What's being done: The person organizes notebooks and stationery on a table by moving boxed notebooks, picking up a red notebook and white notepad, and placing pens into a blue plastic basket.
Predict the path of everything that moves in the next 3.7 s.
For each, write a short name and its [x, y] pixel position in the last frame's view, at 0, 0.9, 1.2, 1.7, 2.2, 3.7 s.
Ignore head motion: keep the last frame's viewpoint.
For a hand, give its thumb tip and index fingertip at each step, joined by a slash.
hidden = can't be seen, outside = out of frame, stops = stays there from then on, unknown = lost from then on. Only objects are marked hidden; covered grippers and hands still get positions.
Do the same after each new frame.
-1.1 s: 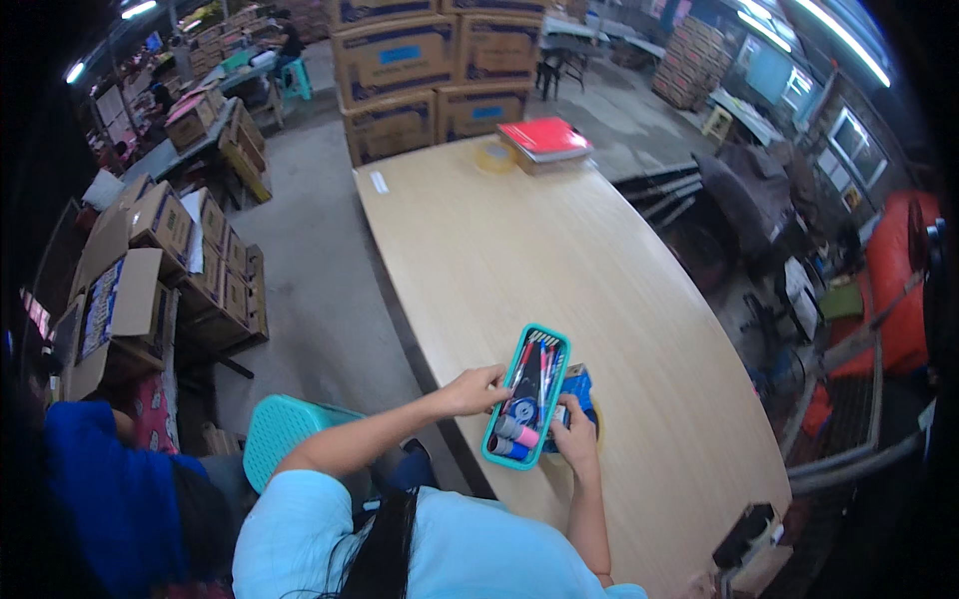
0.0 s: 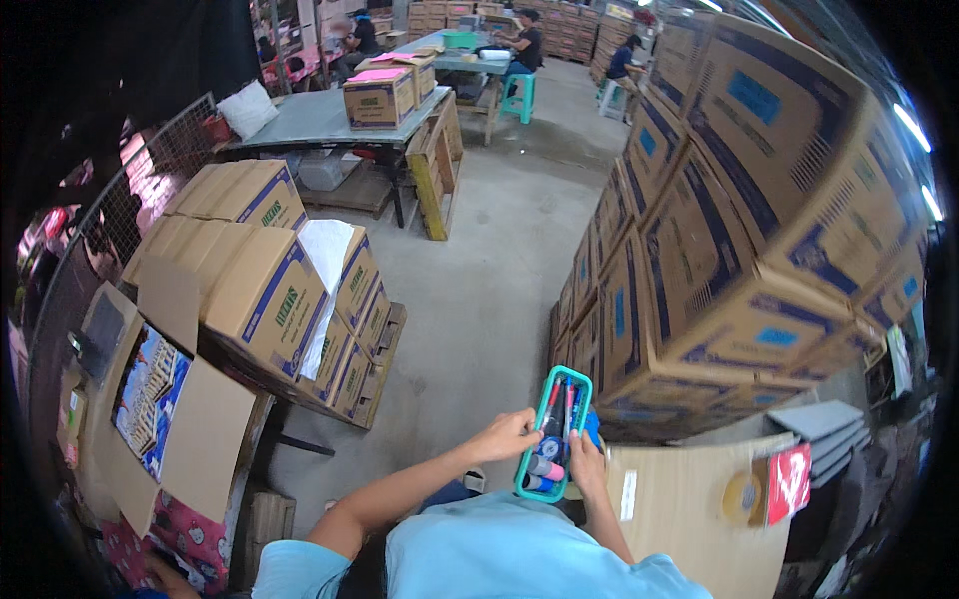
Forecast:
teal plastic basket of pens: [553, 433] [559, 177] [588, 144] [637, 139] [699, 153] [755, 172]
blue tape dispenser with tape roll: [593, 430] [580, 185] [606, 154] [649, 151] [705, 184] [763, 190]
left hand: [539, 435]/[527, 432] [550, 167]/[542, 173] [578, 134]/[573, 139] [631, 130]/[626, 131] [694, 148]/[690, 150] [755, 170]/[751, 169]
right hand: [574, 433]/[572, 437] [568, 181]/[568, 190] [596, 147]/[596, 156] [643, 145]/[641, 152] [698, 180]/[704, 184] [762, 193]/[760, 191]

